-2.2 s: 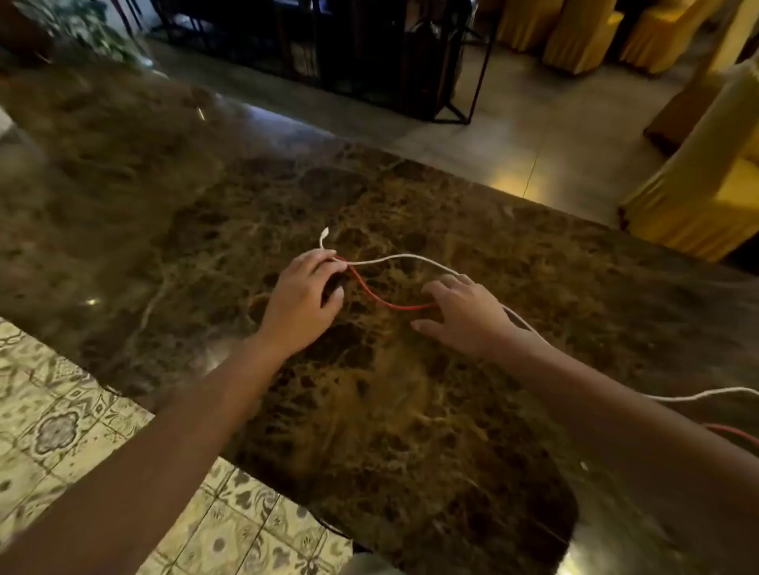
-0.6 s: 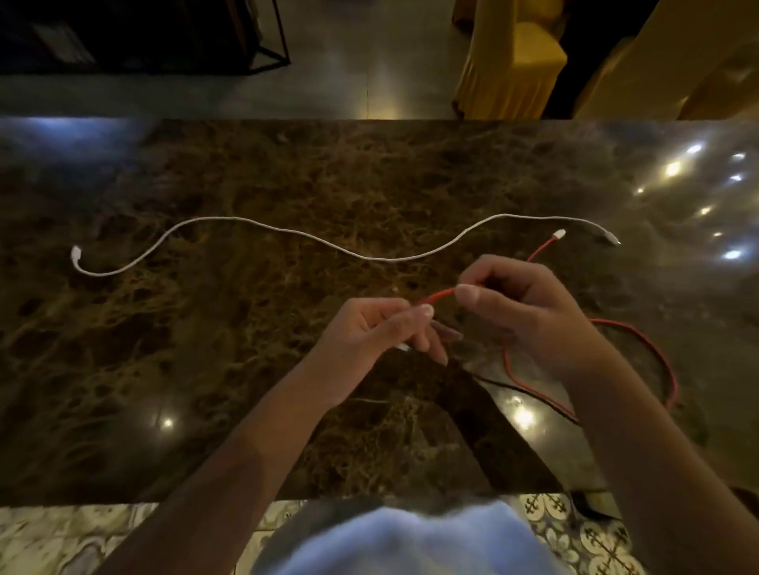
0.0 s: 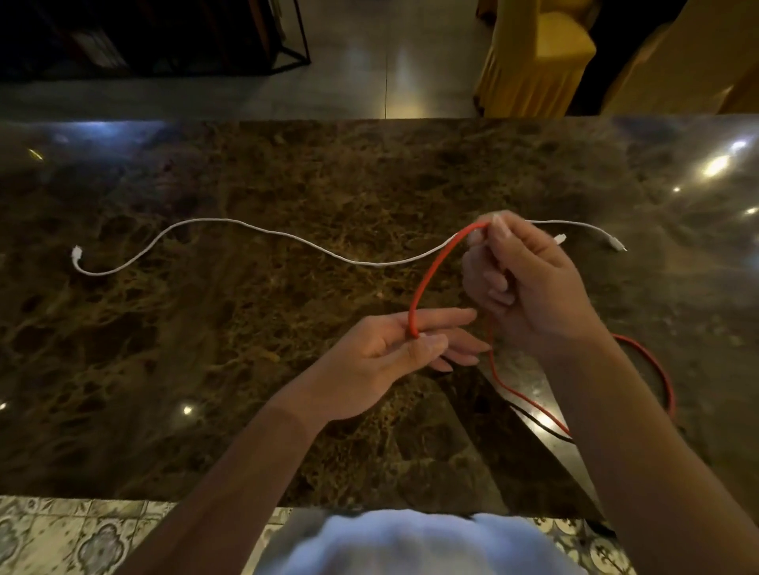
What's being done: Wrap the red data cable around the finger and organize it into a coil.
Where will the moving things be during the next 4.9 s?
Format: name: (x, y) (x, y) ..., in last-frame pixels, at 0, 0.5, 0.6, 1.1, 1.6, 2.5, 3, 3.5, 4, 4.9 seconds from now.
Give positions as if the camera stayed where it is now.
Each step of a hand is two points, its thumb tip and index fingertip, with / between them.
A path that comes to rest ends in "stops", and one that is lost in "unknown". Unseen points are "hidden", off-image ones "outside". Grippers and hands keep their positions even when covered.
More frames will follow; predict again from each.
red data cable: (457, 239) (481, 228) (494, 232) (432, 310) (466, 357) (484, 378) (464, 359) (493, 337) (432, 275) (445, 331)
left hand: (435, 337)/(462, 313) (461, 339)/(492, 328) (465, 357)/(498, 347) (507, 372)/(529, 269) (445, 340)/(468, 271) (495, 396)/(537, 370) (465, 401)/(505, 374) (502, 379)/(556, 345) (499, 333)/(506, 258) (461, 376)/(483, 358)
right hand: (489, 223)/(468, 242) (513, 196)/(495, 219) (526, 186)/(502, 204) (407, 327)/(410, 346) (468, 372)/(459, 386) (465, 342)/(475, 363) (458, 318)/(518, 322) (458, 278)/(473, 322) (436, 301)/(438, 345) (461, 361)/(463, 375)

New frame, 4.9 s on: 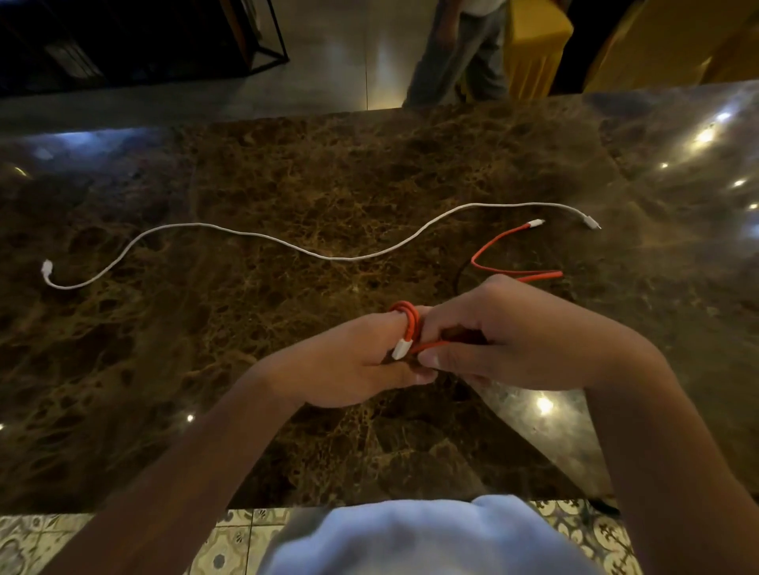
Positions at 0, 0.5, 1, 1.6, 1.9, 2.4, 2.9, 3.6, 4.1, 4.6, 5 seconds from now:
red data cable: (410, 322) (423, 352) (415, 305) (373, 253) (361, 246) (356, 241) (360, 259) (429, 339) (423, 314) (417, 290) (347, 262)
left hand: (430, 367)/(452, 346) (449, 402)/(480, 365) (422, 314)/(451, 327) (347, 205)/(416, 217) (322, 202)/(398, 204) (337, 210)/(393, 198) (331, 218)/(400, 230) (407, 294)/(486, 327) unknown
right hand: (424, 352)/(428, 365) (423, 325)/(426, 315) (401, 280)/(413, 300) (394, 303)/(398, 331) (400, 353)/(403, 341) (434, 298)/(392, 275) (419, 317)/(400, 325) (416, 304)/(441, 283) unknown

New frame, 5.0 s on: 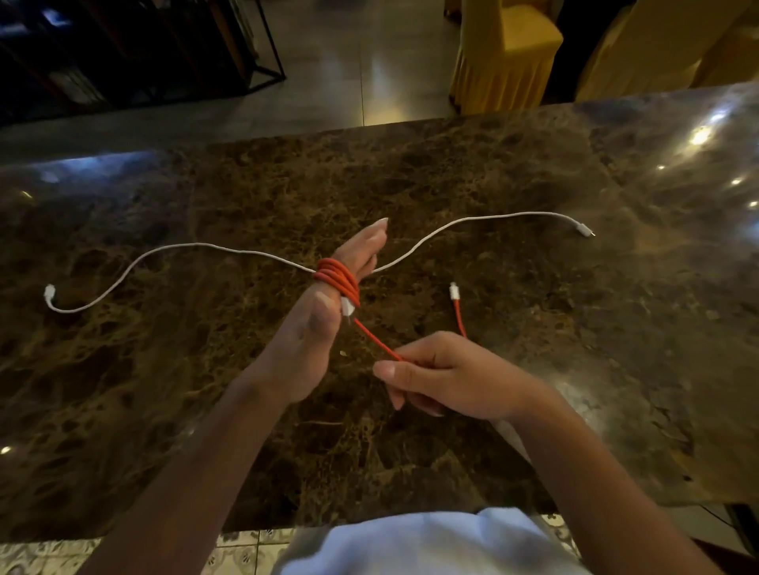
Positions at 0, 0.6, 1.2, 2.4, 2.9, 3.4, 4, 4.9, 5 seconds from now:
red data cable: (339, 280) (408, 339) (418, 348) (427, 346) (346, 276) (394, 294) (387, 280) (406, 290) (405, 292)
left hand: (343, 278)/(380, 243) (406, 334)/(450, 329) (429, 361)/(451, 367) (366, 272)/(511, 339) (240, 214)/(390, 221) (281, 215)/(448, 238) (315, 239)/(419, 242) (382, 260)/(446, 257) (373, 255)/(449, 257)
right hand: (381, 360)/(401, 403) (409, 320)/(423, 344) (427, 299)/(447, 322) (403, 310)/(416, 340) (409, 336)/(411, 373) (408, 307)/(402, 334) (458, 319)/(451, 294) (455, 285)/(449, 282) (459, 280)/(447, 284)

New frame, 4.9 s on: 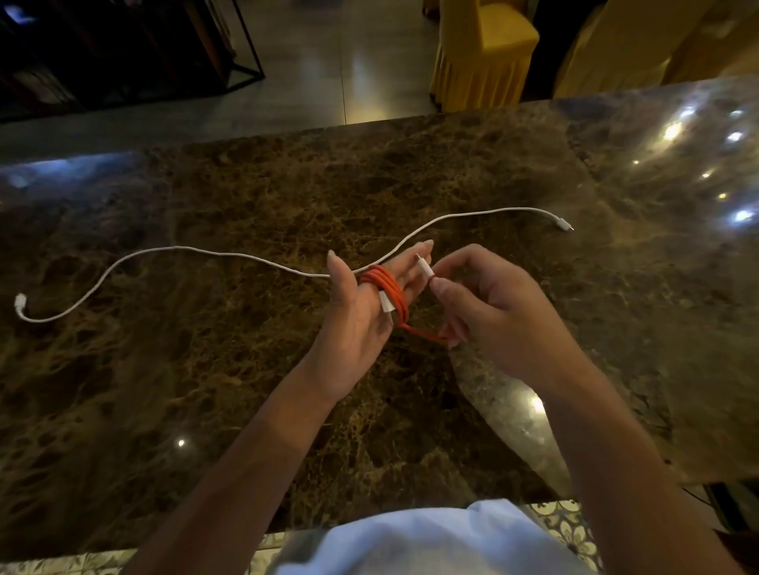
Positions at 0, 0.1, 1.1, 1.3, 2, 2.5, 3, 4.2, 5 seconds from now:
red data cable: (390, 288) (389, 290) (408, 318) (412, 313) (407, 317) (399, 330) (387, 297) (378, 296) (356, 283)
left hand: (364, 258)/(430, 254) (356, 253)/(432, 253) (390, 273)/(447, 283) (400, 270)/(450, 277) (396, 267)/(440, 265) (391, 267)/(396, 303) (374, 264)/(417, 238) (362, 273)/(393, 253) (296, 241)/(358, 256)
right hand: (439, 281)/(433, 278) (442, 276)/(431, 280) (430, 300)/(414, 304) (429, 304)/(405, 296) (424, 324)/(410, 309) (425, 276)/(411, 268) (426, 278)/(409, 294) (359, 318)/(368, 351) (390, 357)/(424, 382)

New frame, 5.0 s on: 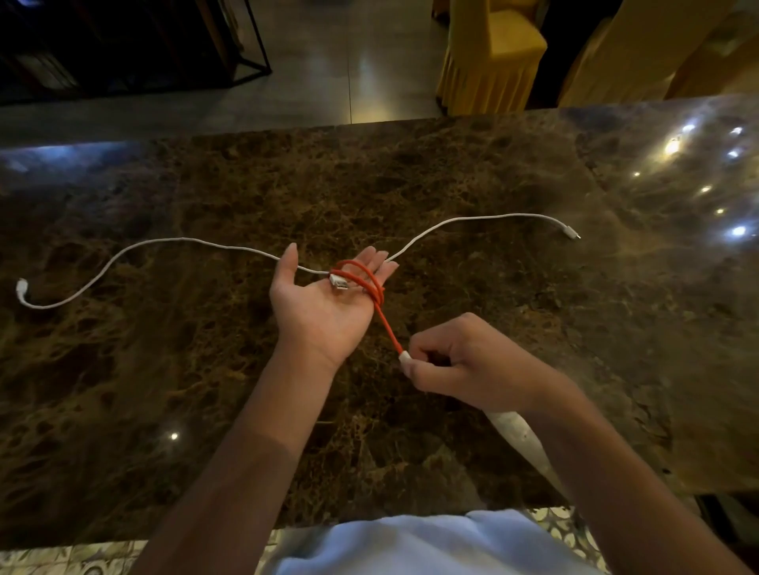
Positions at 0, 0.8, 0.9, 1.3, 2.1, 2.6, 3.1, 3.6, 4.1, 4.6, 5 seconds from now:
red data cable: (366, 282) (368, 264) (345, 246) (371, 254) (372, 243) (383, 259) (383, 258) (401, 254) (417, 273) (384, 244) (404, 267)
left hand: (308, 238)/(368, 255) (310, 224)/(376, 234) (288, 208)/(364, 219) (331, 207)/(392, 212) (306, 195)/(387, 203) (329, 209)/(414, 211) (324, 211)/(403, 224) (357, 199)/(423, 217) (389, 213)/(449, 234) (319, 195)/(405, 204) (361, 209)/(431, 229)
right hand: (399, 357)/(432, 383) (412, 306)/(432, 356) (411, 314)/(433, 361) (401, 302)/(419, 345) (439, 274)/(456, 304) (449, 261)/(445, 256) (457, 260)/(438, 238) (476, 253)/(457, 233) (448, 284)/(416, 267) (431, 271)/(425, 246) (431, 284)/(403, 264)

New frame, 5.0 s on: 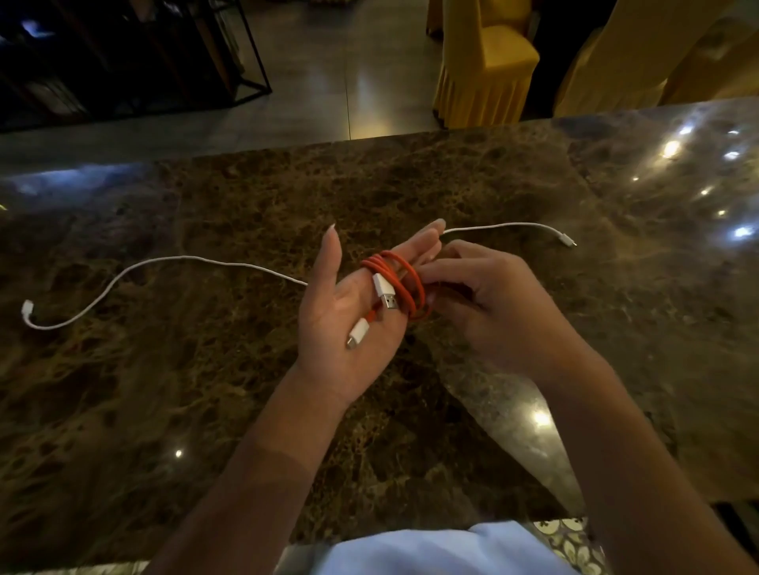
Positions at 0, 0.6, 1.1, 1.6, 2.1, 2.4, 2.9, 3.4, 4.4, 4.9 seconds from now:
red data cable: (397, 280) (371, 264) (370, 262) (377, 271) (379, 277) (363, 287) (373, 270) (409, 285) (404, 295) (391, 289)
left hand: (353, 226)/(424, 242) (283, 234)/(380, 233) (306, 244)/(385, 227) (351, 247)/(397, 226) (358, 254)/(388, 233) (292, 239)/(379, 260) (288, 225)/(393, 237) (378, 237)/(424, 238) (386, 252)/(420, 250) (345, 254)/(413, 248)
right hand: (425, 296)/(397, 278) (362, 330)/(350, 290) (363, 306)/(371, 335) (378, 327)/(377, 351) (364, 336)/(383, 360) (382, 351)/(408, 377) (443, 305)/(457, 338) (447, 268)/(471, 243) (439, 301)/(422, 283) (414, 316)/(415, 270)

